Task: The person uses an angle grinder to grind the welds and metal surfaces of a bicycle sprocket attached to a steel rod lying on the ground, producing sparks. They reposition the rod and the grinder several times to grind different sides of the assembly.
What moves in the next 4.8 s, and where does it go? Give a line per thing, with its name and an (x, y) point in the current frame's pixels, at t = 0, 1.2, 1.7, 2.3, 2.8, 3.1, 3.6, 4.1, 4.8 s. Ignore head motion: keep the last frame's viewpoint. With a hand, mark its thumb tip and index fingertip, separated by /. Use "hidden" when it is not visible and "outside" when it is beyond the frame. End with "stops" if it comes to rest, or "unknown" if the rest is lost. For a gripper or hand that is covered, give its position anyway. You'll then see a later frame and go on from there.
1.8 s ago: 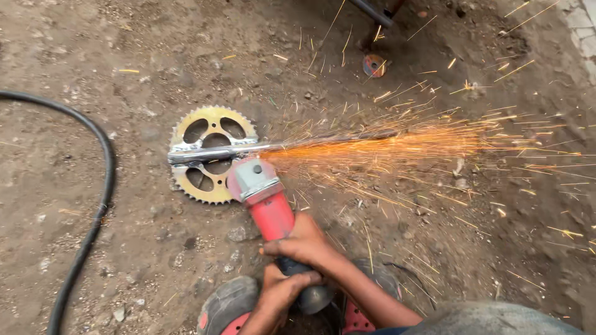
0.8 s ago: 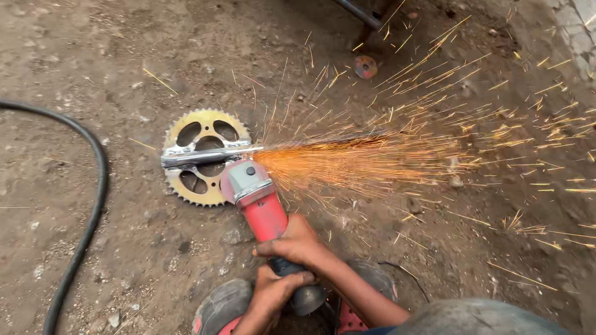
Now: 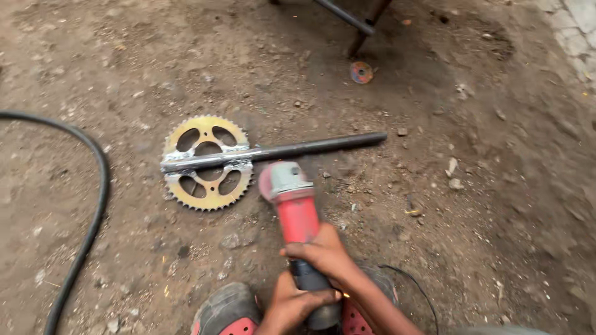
red angle grinder: (298, 219) (275, 227) (220, 231) (226, 220) (417, 188) (483, 202) (412, 191) (312, 247) (298, 253)
left hand: (332, 294)/(328, 272) (324, 295)/(312, 261) (286, 278)/(269, 254) (289, 274)/(274, 251) (329, 237)/(324, 212) (328, 196)/(341, 168) (252, 202)/(250, 192) unknown
right hand: (282, 249)/(292, 244) (267, 260)/(273, 248) (221, 266)/(236, 248) (224, 255)/(237, 243) (399, 208)/(404, 200) (464, 216)/(467, 209) (406, 215)/(402, 207) (313, 281)/(315, 260) (304, 287)/(314, 267)

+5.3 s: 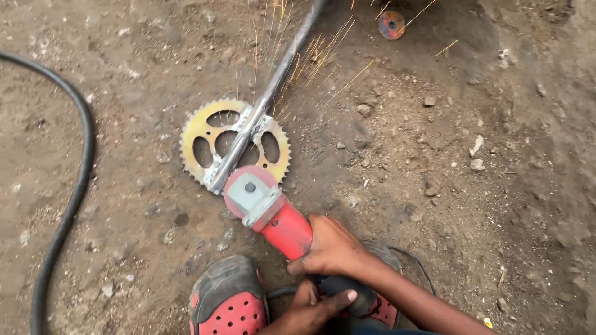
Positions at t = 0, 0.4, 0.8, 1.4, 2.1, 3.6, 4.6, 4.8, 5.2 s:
red angle grinder: (288, 232) (275, 223) (230, 197) (235, 177) (247, 163) (228, 171) (234, 168) (230, 165) (226, 164)
left hand: (350, 296)/(351, 274) (336, 283)/(333, 259) (295, 254)/(293, 243) (296, 241)/(270, 214) (312, 217)/(258, 188) (287, 227)/(254, 197) (294, 225)/(262, 197) (289, 222)/(260, 198) (284, 221)/(260, 193)
right hand: (296, 268)/(311, 243) (282, 257)/(290, 236) (236, 232)/(247, 219) (227, 212)/(240, 203) (233, 201)/(238, 180) (218, 204)/(226, 190) (228, 201)/(232, 190) (222, 196)/(228, 186) (219, 196)/(226, 186)

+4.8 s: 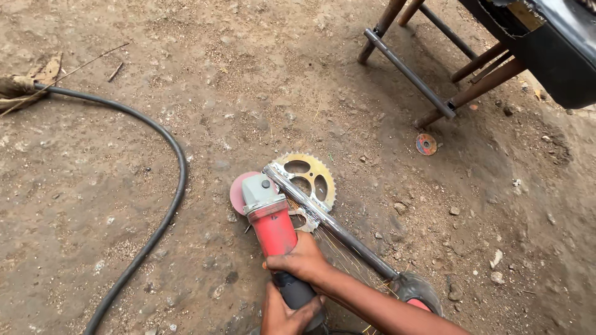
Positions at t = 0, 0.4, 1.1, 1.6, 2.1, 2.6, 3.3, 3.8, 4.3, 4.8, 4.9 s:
red angle grinder: (276, 234) (273, 232) (308, 251) (285, 247) (275, 245) (274, 242) (273, 237) stops
left hand: (319, 299)/(291, 269) (315, 298)/(292, 264) (358, 313)/(317, 270) (331, 307)/(288, 275) (319, 303)/(283, 278) (319, 297)/(283, 273) (319, 292)/(282, 265) (317, 289)/(281, 265) (316, 286)/(279, 264) (316, 284)/(279, 260) (318, 284)/(278, 259)
right hand: (267, 262)/(272, 253) (265, 261)/(270, 252) (302, 286)/(306, 275) (279, 282)/(284, 269) (267, 279)/(271, 264) (269, 275)/(270, 260) (267, 270)/(271, 260) (267, 266)/(271, 257) (264, 266)/(270, 257) (266, 264)/(277, 254) (268, 266)/(278, 257)

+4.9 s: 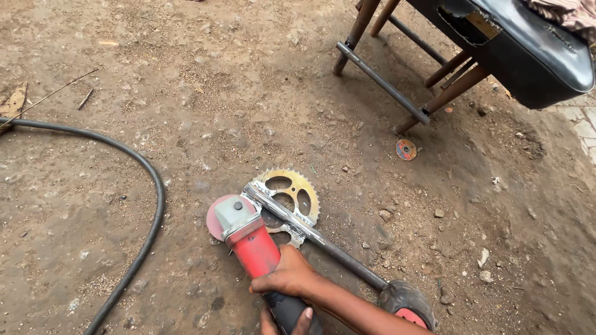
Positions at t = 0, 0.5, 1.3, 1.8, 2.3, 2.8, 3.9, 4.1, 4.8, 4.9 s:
red angle grinder: (257, 252) (272, 257) (308, 236) (361, 223) (315, 235) (316, 240) (324, 221) (312, 223) (309, 212) (309, 212)
left hand: (309, 299)/(268, 277) (330, 311)/(289, 278) (350, 302)/(334, 273) (408, 278)/(397, 246) (385, 275)/(376, 243) (380, 279)/(371, 256) (388, 268)/(373, 252) (379, 266)/(361, 247) (384, 258)/(391, 239) (385, 259)/(393, 241)
right hand: (255, 286)/(266, 275) (271, 291)/(277, 280) (305, 264)/(308, 256) (348, 249)/(358, 246) (321, 269)/(328, 237) (317, 269)/(328, 240) (328, 252)/(330, 238) (321, 254)/(324, 228) (317, 245)/(336, 209) (317, 245)/(337, 210)

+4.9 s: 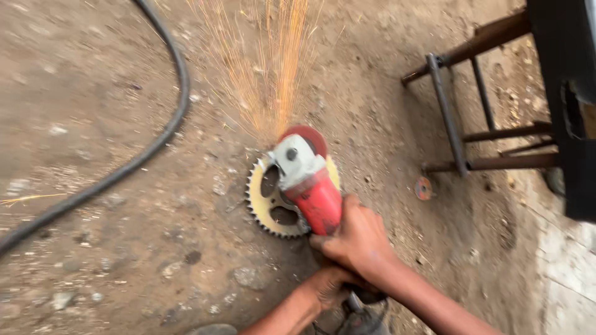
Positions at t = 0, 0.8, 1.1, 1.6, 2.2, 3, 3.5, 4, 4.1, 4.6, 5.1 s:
red angle grinder: (319, 203) (328, 216) (340, 218) (327, 210) (311, 204) (334, 261) (304, 272) (322, 270) (317, 265) (333, 284) (332, 292)
left hand: (375, 283)/(386, 268) (386, 292)/(367, 262) (389, 291)/(372, 271) (385, 287)/(337, 259) (362, 282)/(321, 255) outside/(366, 307) outside/(342, 320) outside/(350, 327) outside/(347, 321) outside/(347, 334) outside
right hand: (317, 239)/(349, 215) (327, 251)/(330, 233) (338, 247)/(335, 235) (334, 227)/(317, 223) (314, 220)/(303, 225) (331, 295)/(329, 282) (300, 315)/(317, 287) (317, 310)/(322, 289) (314, 306)/(319, 288) (329, 319)/(331, 299) (328, 330)/(337, 301)

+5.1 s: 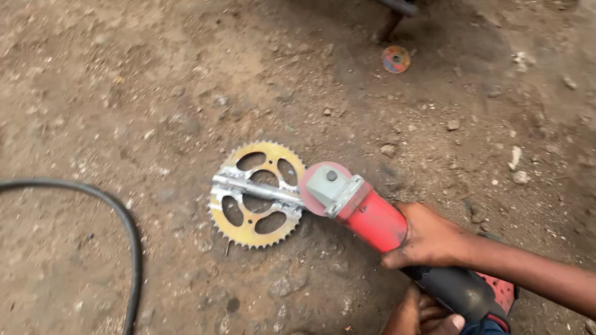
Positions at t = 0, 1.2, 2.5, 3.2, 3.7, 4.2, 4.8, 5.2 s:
red angle grinder: (378, 223) (350, 235) (376, 238) (499, 161) (433, 185) (416, 195) (352, 154) (285, 148)
left hand: (455, 317)/(431, 273) (425, 308)/(397, 253) (384, 250)/(396, 240) (455, 250)/(443, 230) (414, 265)/(410, 258) (376, 294)/(385, 275) (406, 221)/(386, 199) (359, 188)/(348, 177)
right hand: (387, 264)/(387, 228) (356, 280)/(351, 248) (374, 281)/(372, 239) (459, 201)/(469, 185) (421, 209)/(416, 202) (407, 220)/(399, 210) (347, 183)/(347, 170) (287, 185)/(293, 170)

